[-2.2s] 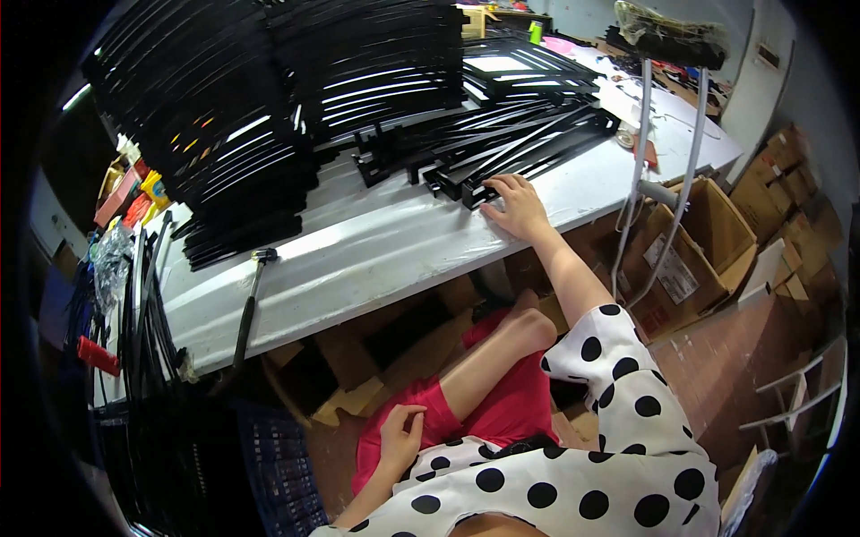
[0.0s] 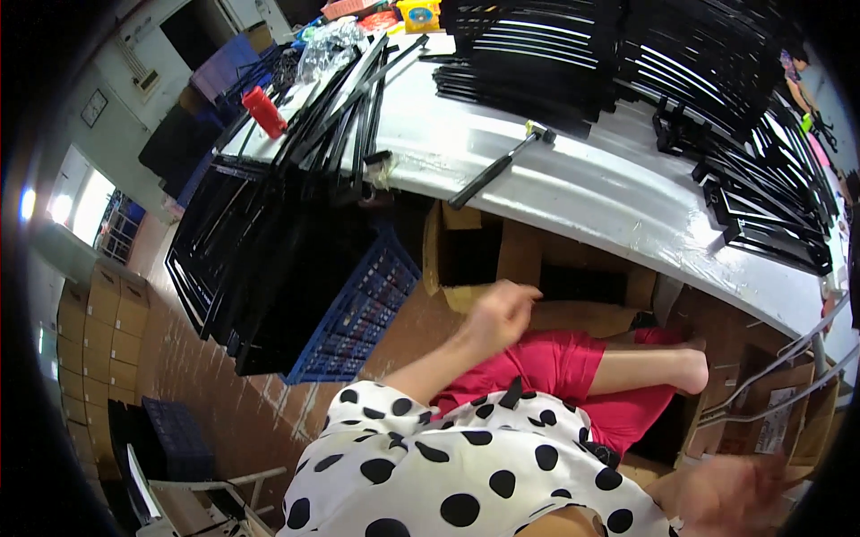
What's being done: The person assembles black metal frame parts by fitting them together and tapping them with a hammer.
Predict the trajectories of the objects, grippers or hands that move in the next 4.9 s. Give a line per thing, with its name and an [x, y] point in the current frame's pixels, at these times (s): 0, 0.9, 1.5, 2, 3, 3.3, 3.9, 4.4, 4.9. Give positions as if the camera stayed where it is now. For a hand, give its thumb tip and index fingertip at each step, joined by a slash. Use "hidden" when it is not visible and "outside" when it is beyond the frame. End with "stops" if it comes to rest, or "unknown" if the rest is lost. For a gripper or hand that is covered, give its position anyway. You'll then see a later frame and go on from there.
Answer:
black bar with corner connectors: hidden hidden [330, 91] [330, 97] [377, 100] [361, 140] [374, 127] [370, 125] [379, 128]
straight black metal bar: hidden hidden hidden [545, 97] [514, 258] [501, 277] [508, 276] [509, 274] [510, 284]
left hand: [525, 306]/[534, 297] [316, 124]/[304, 132] [328, 261]/[330, 262] [338, 235]/[348, 238] [381, 168]/[397, 174] [367, 189]/[380, 193] [374, 189]/[390, 195] [372, 192]/[385, 197] [378, 201]/[390, 206]
right hand: [718, 523]/[772, 498] [656, 355]/[664, 326] [544, 132]/[540, 127] [606, 141]/[616, 145] [620, 312]/[607, 275] [610, 319]/[593, 281] [614, 321]/[599, 282] [615, 319]/[600, 280] [615, 327]/[603, 296]

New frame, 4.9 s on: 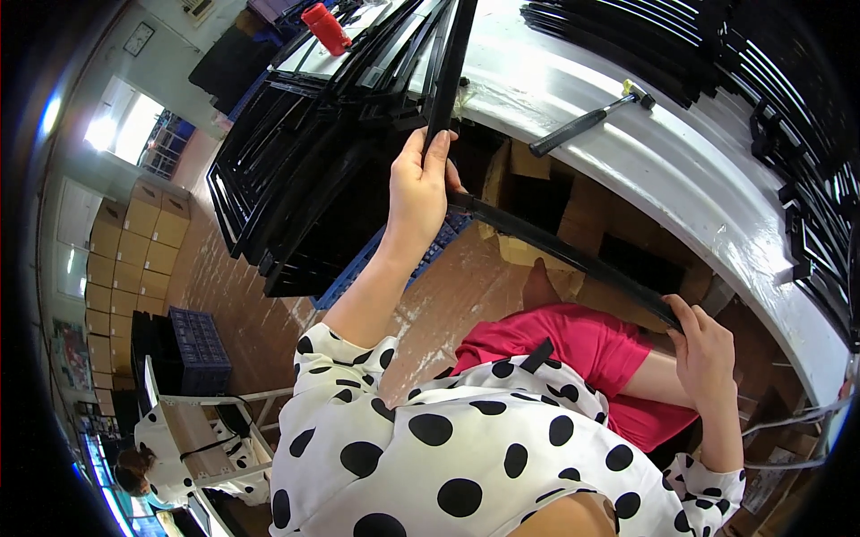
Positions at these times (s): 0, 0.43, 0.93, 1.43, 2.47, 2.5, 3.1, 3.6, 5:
black bar with corner connectors: [457, 51] [459, 64] [498, 58] outside [401, 36] [405, 30] [452, 1] outside outside
straight black metal bar: [575, 256] [570, 282] [579, 300] [586, 242] [591, 235] [591, 232] [612, 277] [649, 334] [669, 326]
left hand: [445, 134]/[458, 142] [445, 155]/[457, 167] [463, 170]/[472, 176] [369, 163]/[383, 151] [398, 167]/[407, 156] [397, 168]/[406, 156] [433, 165]/[446, 153] [426, 164]/[441, 144] [406, 71]/[426, 53]
right hand: [671, 335]/[669, 297] [674, 360]/[674, 322] [683, 373]/[682, 337] [797, 287]/[807, 274] [772, 353]/[785, 351] [779, 362]/[789, 360] [765, 390]/[750, 383] [783, 370]/[764, 371] [789, 375]/[770, 371]

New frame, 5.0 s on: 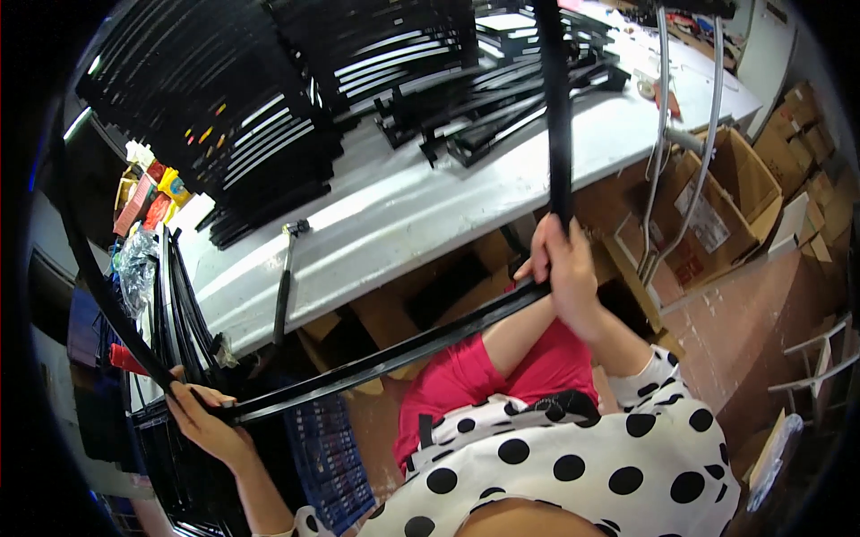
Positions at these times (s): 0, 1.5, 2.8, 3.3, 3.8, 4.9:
hammer with black grip: [285, 279] [290, 271] hidden [228, 276] [244, 290] [244, 290]
black bar with corner connectors: [91, 275] [439, 205] [447, 205] [417, 211] [171, 293] [316, 297]
straight black metal bar: [390, 360] [197, 167] [216, 158] [132, 148] hidden [343, 117]
black bar with corner connectors: [558, 114] outside outside outside [673, 40] [518, 148]
left hand: [174, 387]/[174, 364] [302, 293]/[278, 299] unknown
right hand: [552, 218]/[540, 239] outside outside unknown

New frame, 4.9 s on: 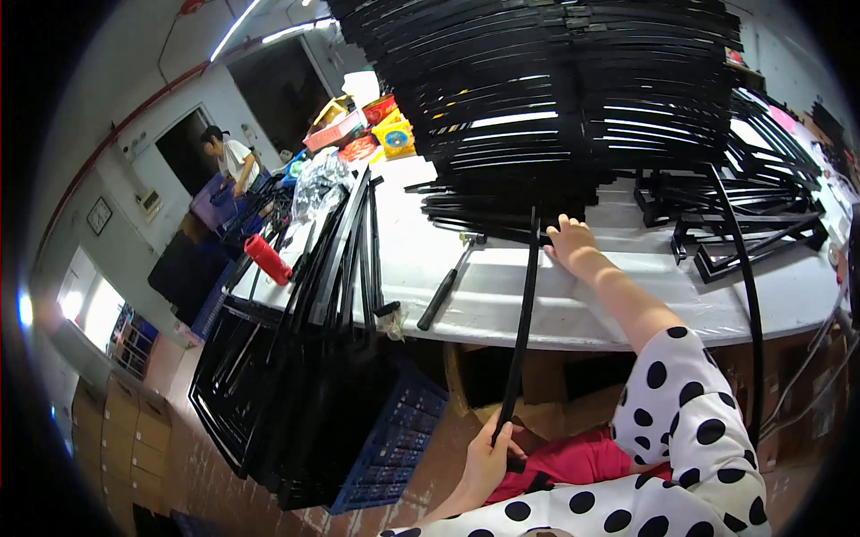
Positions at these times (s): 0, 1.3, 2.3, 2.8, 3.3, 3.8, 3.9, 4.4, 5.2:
black bar with corner connectors: [523, 329] [522, 319] [524, 313] [521, 312] [520, 305] [564, 289] [567, 291] [562, 294] [549, 281]
black bar with corner connectors: [750, 289] [735, 312] [740, 309] [741, 306] [763, 342] [761, 304] [760, 306] [759, 305] [772, 313]
straight black metal bar: [490, 231] [589, 442] [595, 440] [599, 440] [603, 441] [640, 438] [643, 438] [645, 436] [633, 466]
left hand: [507, 429]/[505, 408] [509, 355]/[511, 375] [510, 353]/[512, 372] [504, 360]/[508, 378] [498, 364]/[499, 379] stops
right hand: [548, 252]/[552, 237] [683, 477]/[677, 454] [687, 475]/[683, 451] [696, 468]/[691, 444] [676, 466]/[680, 437] [750, 397]/[742, 410] [751, 396]/[741, 411] [753, 392]/[743, 408] [750, 419]/[739, 432]

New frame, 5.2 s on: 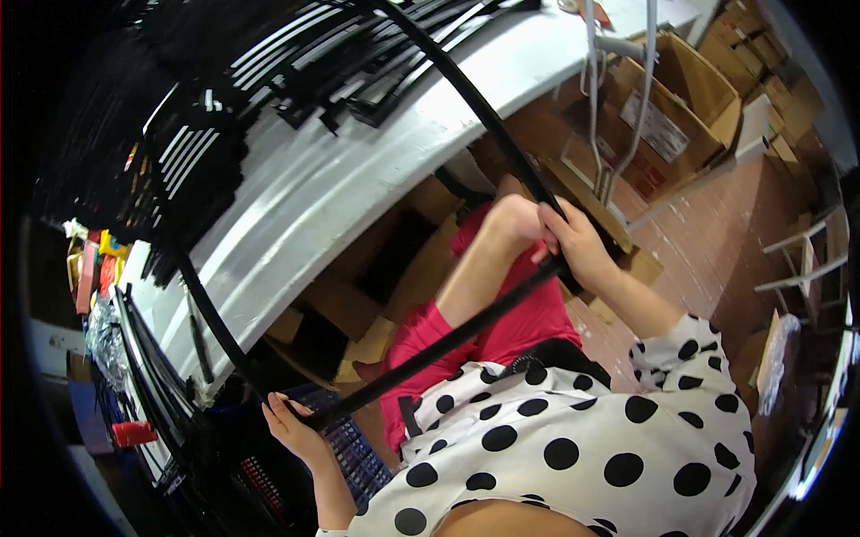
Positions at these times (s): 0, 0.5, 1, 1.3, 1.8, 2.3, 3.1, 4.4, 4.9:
black bar with corner connectors: [195, 289] [138, 162] hidden hidden hidden hidden hidden hidden hidden
black bar with corner connectors: [470, 97] [377, 141] [324, 173] [325, 185] [338, 172] [332, 177] [364, 162] [333, 153] outside
straight black metal bar: [437, 349] [154, 310] [109, 233] [107, 256] [116, 238] [114, 246] [109, 273] [119, 373] [213, 299]
right hand: [542, 208]/[544, 227] [365, 317]/[355, 296] unknown

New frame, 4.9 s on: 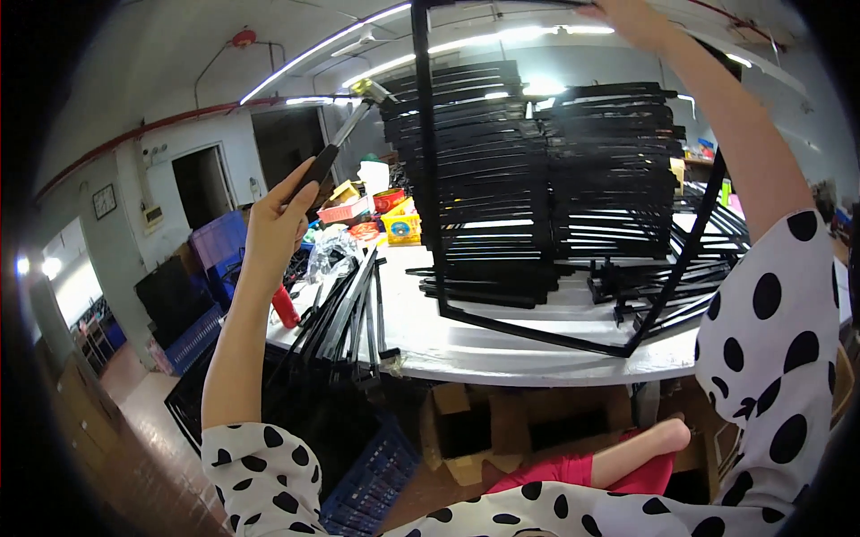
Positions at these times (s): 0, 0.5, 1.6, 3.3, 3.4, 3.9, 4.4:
hammer with black grip: [329, 154] [296, 56] [358, 71] hidden outside [360, 160] [429, 187]
black bar with corner connectors: [429, 154] [448, 201] [461, 201] [442, 217] [453, 213] [562, 320] [589, 328]
straight black metal bar: [655, 90] [559, 43] [565, 52] [540, 51] [551, 51] [433, 194] [455, 242]
black bar with corner connectors: [699, 222] [691, 209] [699, 223] [673, 192] [686, 200] [621, 107] [596, 149]
straight black metal bar: [535, 334] [564, 338] [573, 334] [574, 336] [585, 332] [728, 273] [735, 226]
left hand: [313, 187]/[311, 165] [291, 54]/[285, 39] [356, 91]/[351, 76] outside outside [310, 180]/[308, 166] [375, 198]/[372, 177]
right hand: [585, 13]/[596, 9] [562, 49]/[566, 32] [568, 63]/[567, 46] [667, 173]/[664, 183] [680, 191]/[677, 199] [595, 106]/[604, 100] [577, 155]/[589, 148]

